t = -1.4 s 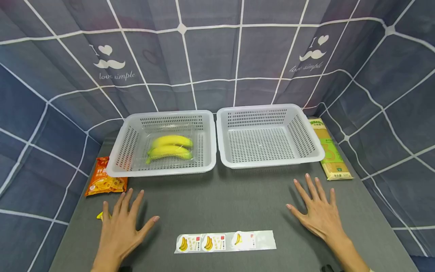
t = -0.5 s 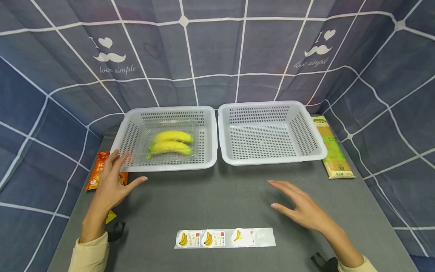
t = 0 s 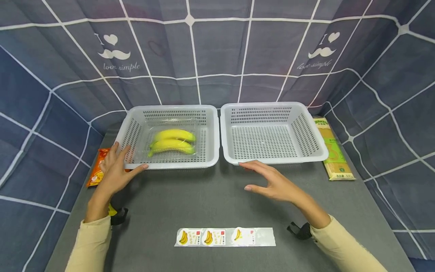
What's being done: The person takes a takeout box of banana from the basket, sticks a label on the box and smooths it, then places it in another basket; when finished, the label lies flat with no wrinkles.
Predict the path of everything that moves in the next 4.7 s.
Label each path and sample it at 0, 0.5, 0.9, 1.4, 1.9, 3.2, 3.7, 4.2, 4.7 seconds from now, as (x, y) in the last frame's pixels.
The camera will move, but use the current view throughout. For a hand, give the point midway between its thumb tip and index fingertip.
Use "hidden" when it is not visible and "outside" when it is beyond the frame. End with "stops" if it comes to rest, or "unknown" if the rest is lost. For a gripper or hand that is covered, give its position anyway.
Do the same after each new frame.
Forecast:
clear plastic box of bananas: (172, 140) (172, 140) (172, 140) (172, 140) (172, 140) (171, 138) (174, 135) (181, 137) (190, 145)
right hand: (242, 179) (216, 163) (195, 136) (185, 125) (183, 129) (184, 126) (189, 119) (202, 119) (217, 127)

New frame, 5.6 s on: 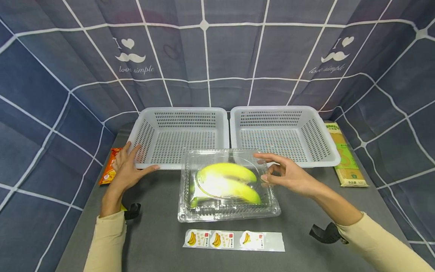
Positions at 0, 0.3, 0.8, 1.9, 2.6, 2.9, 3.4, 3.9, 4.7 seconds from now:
clear plastic box of bananas: (227, 184) (235, 196) (237, 201) (237, 197) stops
left hand: (143, 157) (144, 156) (144, 157) (144, 157) (145, 157) (148, 158) (168, 192) (187, 233) (191, 237)
right hand: (257, 168) (264, 182) (264, 190) (261, 187) stops

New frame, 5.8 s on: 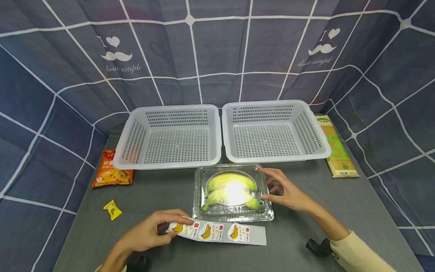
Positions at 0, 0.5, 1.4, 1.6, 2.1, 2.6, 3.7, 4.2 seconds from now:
white label backing strip: (222, 232) (221, 218) (224, 197) (228, 185) (224, 172) (230, 164) stops
banana label sticker: (239, 233) (238, 228) (241, 213) (247, 197) (241, 180) (243, 172) stops
left hand: (181, 231) (189, 203) (196, 174) (193, 164) (189, 153) (207, 164) (223, 176) (225, 179)
right hand: (261, 185) (262, 187) (235, 205) (238, 202) (242, 183) (243, 172) stops

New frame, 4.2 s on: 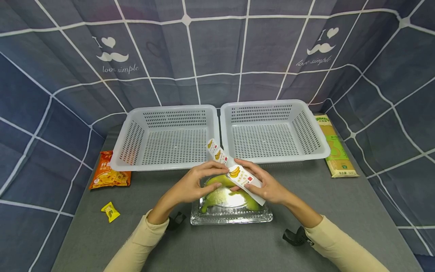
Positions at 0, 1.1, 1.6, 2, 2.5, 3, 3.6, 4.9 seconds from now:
white label backing strip: (230, 163) (233, 167) (244, 167) (246, 167) (245, 168) (246, 167) (242, 195) (221, 211)
banana label sticker: (240, 175) (237, 181) (225, 182) (229, 192) stops
left hand: (223, 180) (223, 183) (209, 181) (218, 191) (221, 198) (223, 198) (223, 194) (192, 212)
right hand: (239, 175) (240, 178) (251, 174) (253, 174) (252, 175) (252, 175) (250, 194) (266, 188)

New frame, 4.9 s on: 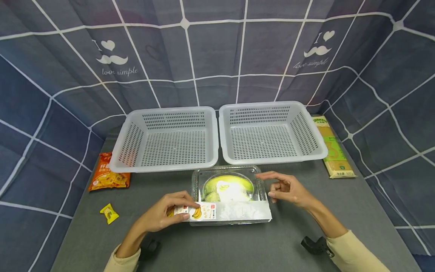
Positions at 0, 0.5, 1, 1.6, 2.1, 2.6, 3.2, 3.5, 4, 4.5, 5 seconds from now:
clear plastic box of bananas: (230, 193) (230, 193) (230, 193) (230, 193) (230, 193) (230, 193) (231, 195) (231, 195) (229, 197) (228, 201) (229, 178)
white label backing strip: (220, 212) (209, 234) (202, 231) stops
banana label sticker: (228, 192) (228, 192) (228, 192) (228, 192) (228, 192) (228, 192) (228, 193) (228, 193) (226, 195) (224, 199) (223, 176)
left hand: (191, 213) (180, 231) (180, 234) (179, 232) (178, 214) (189, 214) (199, 218) (199, 216) (197, 218) (190, 221) (183, 199)
right hand: (264, 189) (261, 187) (258, 190) (259, 189) (287, 162) (299, 149) (303, 145) unknown

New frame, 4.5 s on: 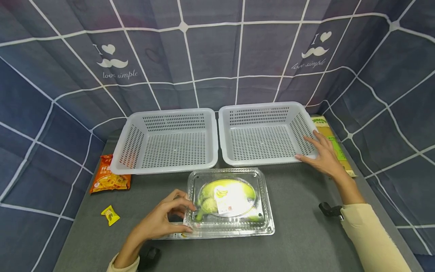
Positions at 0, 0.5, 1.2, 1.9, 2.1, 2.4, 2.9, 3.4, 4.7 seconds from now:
clear plastic box of bananas: (228, 202) (229, 178) (247, 131) (261, 126) (263, 127) (263, 131) (262, 133) stops
banana label sticker: (224, 199) (222, 176) (239, 126) (258, 121) (260, 122) (263, 126) (263, 129) stops
left hand: (190, 222) (183, 200) (205, 145) (232, 134) (236, 134) (240, 137) (242, 139) (243, 141) (217, 188)

